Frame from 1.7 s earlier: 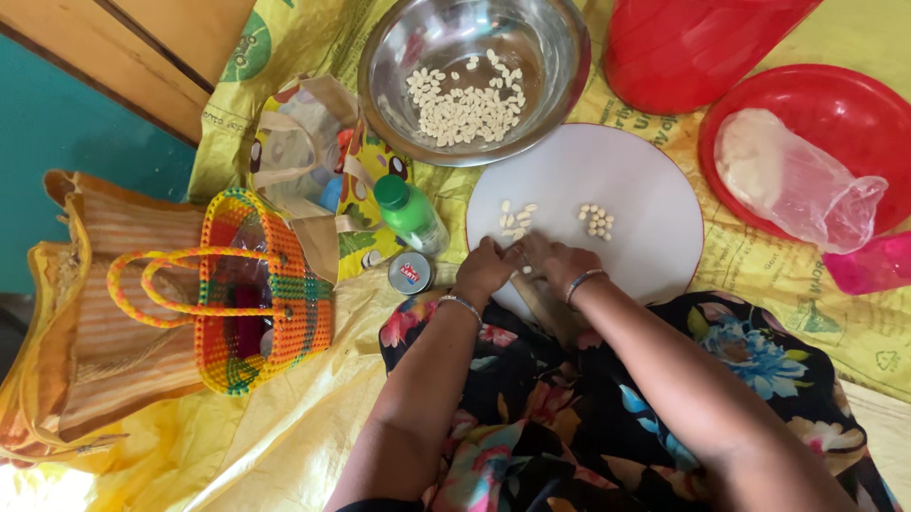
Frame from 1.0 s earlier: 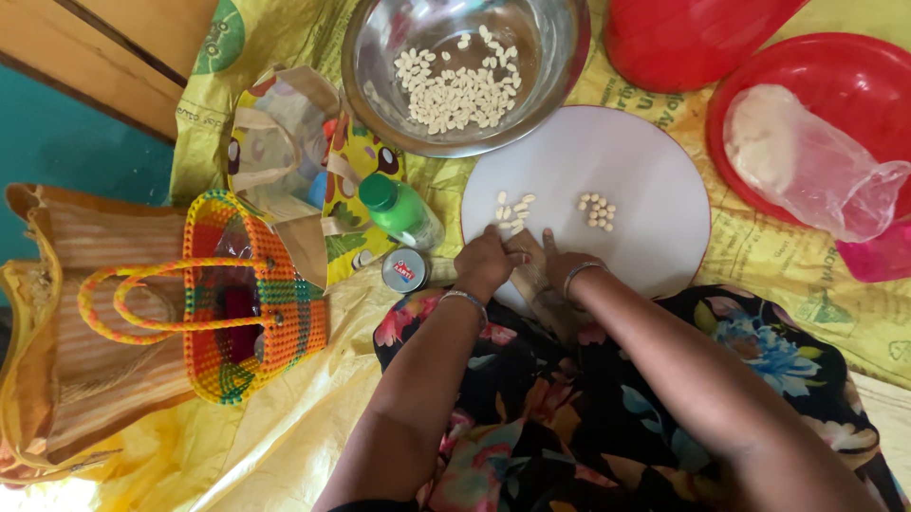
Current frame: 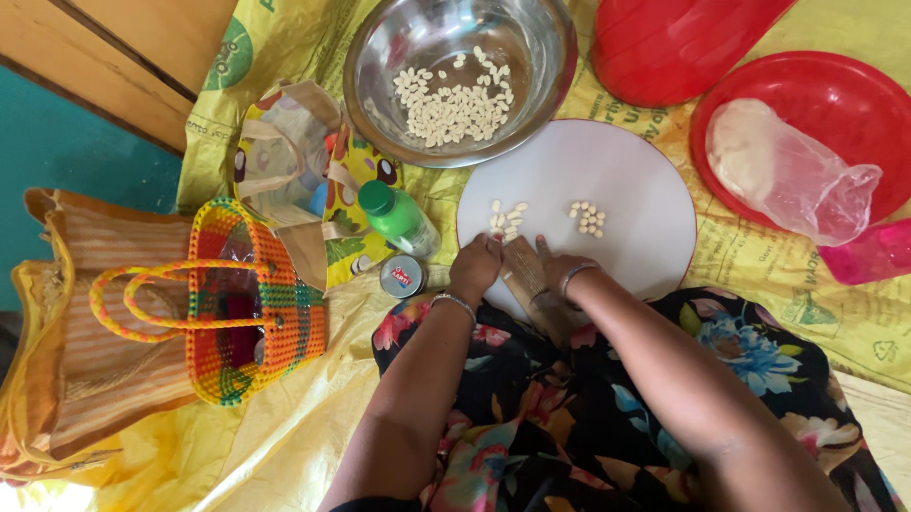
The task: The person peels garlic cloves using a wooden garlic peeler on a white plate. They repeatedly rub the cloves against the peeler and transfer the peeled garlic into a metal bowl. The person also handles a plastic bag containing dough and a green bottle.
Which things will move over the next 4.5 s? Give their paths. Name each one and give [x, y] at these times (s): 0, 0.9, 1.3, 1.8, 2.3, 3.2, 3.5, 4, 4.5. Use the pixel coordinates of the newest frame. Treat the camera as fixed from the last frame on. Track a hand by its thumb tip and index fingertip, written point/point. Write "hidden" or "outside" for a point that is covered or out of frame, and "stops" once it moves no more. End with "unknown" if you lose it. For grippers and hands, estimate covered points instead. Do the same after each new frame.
small white dough piece: hidden hidden [522, 271] [522, 269] [522, 267] [516, 258] [500, 243] hidden hidden
left hand: [498, 238]/[491, 244] [504, 258]/[493, 257] [505, 255]/[490, 257] [538, 271]/[483, 244] [531, 267]/[494, 249] [526, 265]/[497, 251] [499, 242]/[492, 248] [499, 248]/[491, 254] [503, 254]/[490, 253]
right hand: [534, 307]/[542, 235] [563, 242]/[561, 240] [533, 273]/[526, 270] [540, 303]/[544, 240] [549, 276]/[547, 243] [551, 291]/[545, 239] [555, 259]/[550, 241] [582, 247]/[577, 235] [527, 267]/[511, 252]

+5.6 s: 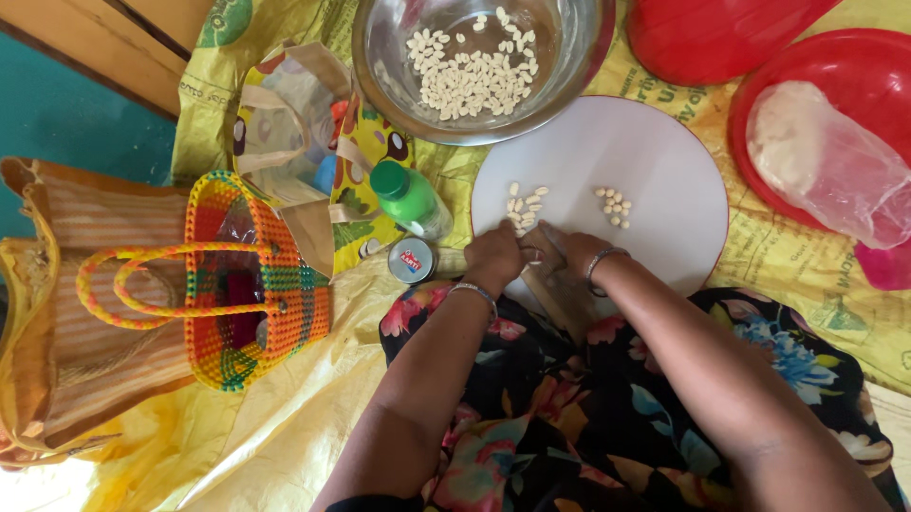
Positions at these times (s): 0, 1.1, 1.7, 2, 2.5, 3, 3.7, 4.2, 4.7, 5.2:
small white dough piece: hidden hidden [545, 251] [537, 263] [535, 262] [532, 261] [513, 235] hidden hidden hidden
left hand: [543, 260]/[508, 236] [511, 229]/[501, 235] [517, 237]/[503, 237] [527, 235]/[501, 236] [545, 277]/[502, 240] [538, 257]/[505, 234] [533, 258]/[502, 239] [511, 239]/[498, 241] [514, 246]/[498, 243] [543, 272]/[502, 239]
right hand: [554, 287]/[542, 217] [607, 220]/[612, 209] [550, 255]/[542, 249] [541, 262]/[538, 236] [544, 286]/[558, 213] [549, 293]/[552, 216] [546, 294]/[551, 216] [589, 235]/[578, 226] [538, 258]/[529, 252] [555, 285]/[558, 222]

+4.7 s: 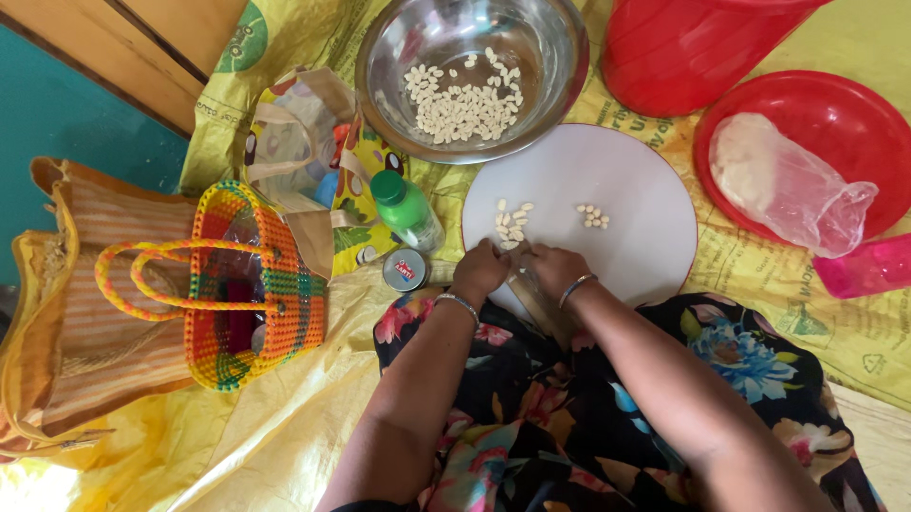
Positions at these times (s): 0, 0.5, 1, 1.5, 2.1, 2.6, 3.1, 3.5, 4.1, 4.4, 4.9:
small white dough piece: [522, 270] [523, 271] [524, 271] [515, 255] [506, 241] hidden hidden hidden hidden hidden hidden
left hand: [510, 256]/[494, 255] [538, 279]/[499, 249] [531, 264]/[499, 252] [525, 262]/[500, 256] [507, 238]/[499, 249] [509, 251]/[498, 254] [511, 260]/[498, 260] [526, 260]/[500, 258] [537, 282]/[501, 253] [535, 271]/[502, 251] [527, 275]/[503, 258]
right hand: [533, 268]/[524, 263] [549, 294]/[552, 235] [549, 305]/[556, 240] [545, 307]/[553, 236] [549, 289]/[551, 240] [611, 237]/[610, 228] [544, 263]/[542, 256] [539, 291]/[541, 238] stops

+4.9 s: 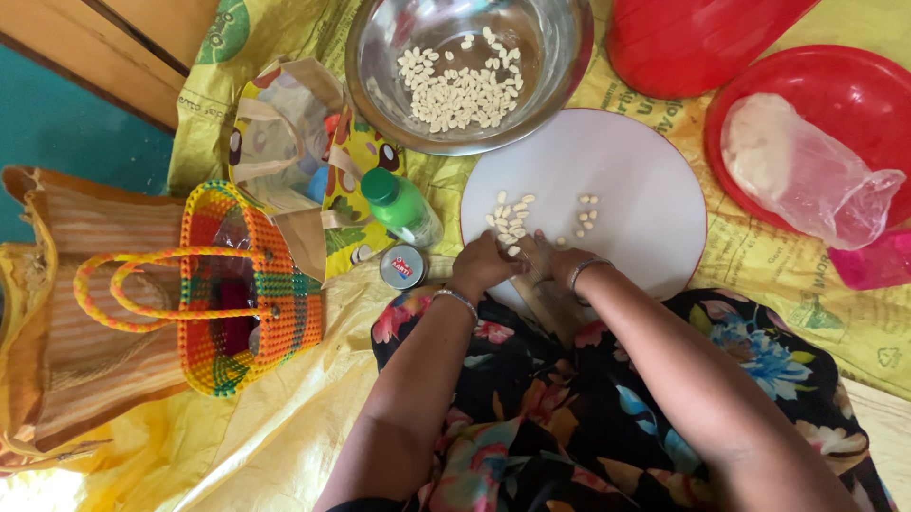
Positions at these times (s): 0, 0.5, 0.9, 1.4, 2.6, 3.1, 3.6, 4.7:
small white dough piece: [559, 240] [544, 245] [531, 248] [527, 269] [517, 257] [519, 258] [506, 236] hidden
left hand: [524, 267]/[499, 249] [500, 230]/[492, 243] [503, 240]/[492, 243] [531, 261]/[494, 250] [518, 252]/[500, 240] [522, 270]/[498, 247] [507, 237]/[491, 245] [509, 249]/[492, 247]
right hand: [543, 286]/[535, 227] [563, 245]/[552, 238] [541, 251]/[533, 241] [550, 302]/[551, 231] [547, 307]/[552, 231] [544, 305]/[549, 229] [553, 289]/[551, 240] [532, 267]/[521, 255]

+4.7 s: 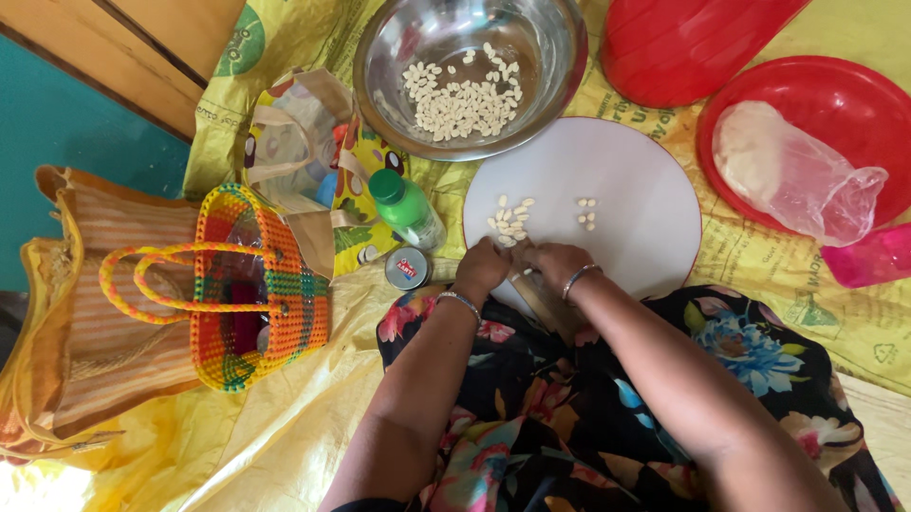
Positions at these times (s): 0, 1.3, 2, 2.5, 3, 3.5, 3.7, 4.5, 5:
small white dough piece: [527, 270] [527, 268] [529, 269] [530, 269] [524, 262] [508, 243] hidden hidden hidden
left hand: [510, 249]/[494, 248] [532, 249]/[502, 246] [537, 277]/[502, 253] [534, 272]/[504, 248] [525, 259]/[505, 251] [514, 243]/[498, 243] [510, 238]/[501, 248] [519, 254]/[499, 249] [541, 283]/[501, 248]
right hand: [533, 267]/[523, 256] [546, 303]/[546, 230] [546, 303]/[547, 229] [550, 299]/[549, 229] [549, 300]/[548, 230] [548, 295]/[545, 230] [569, 250]/[561, 230] [534, 278]/[532, 254] [547, 292]/[556, 222]

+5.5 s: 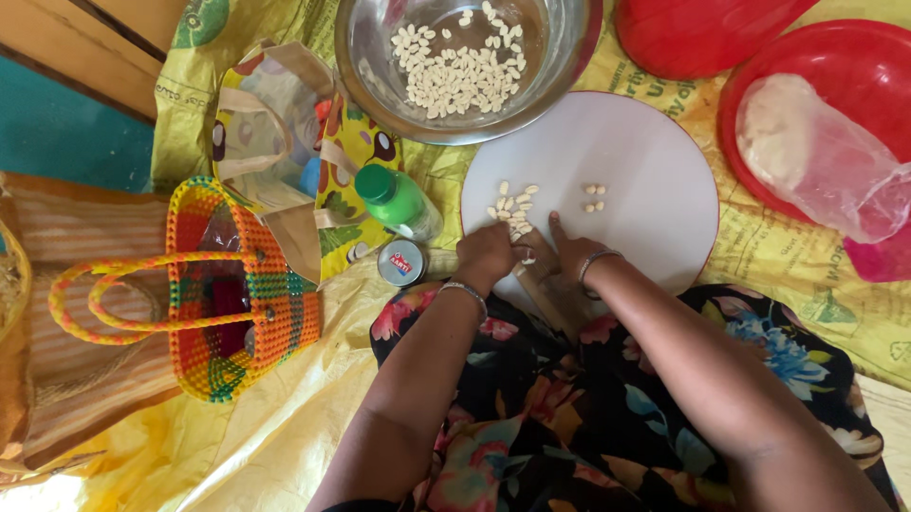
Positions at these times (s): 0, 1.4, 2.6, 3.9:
small white dough piece: hidden [561, 239] [525, 266] hidden
left hand: [535, 257]/[507, 242] [512, 232]/[501, 232] [535, 262]/[503, 243] [507, 230]/[496, 232]
right hand: [549, 288]/[556, 210] [564, 234]/[557, 228] [549, 286]/[551, 213] [587, 218]/[586, 204]

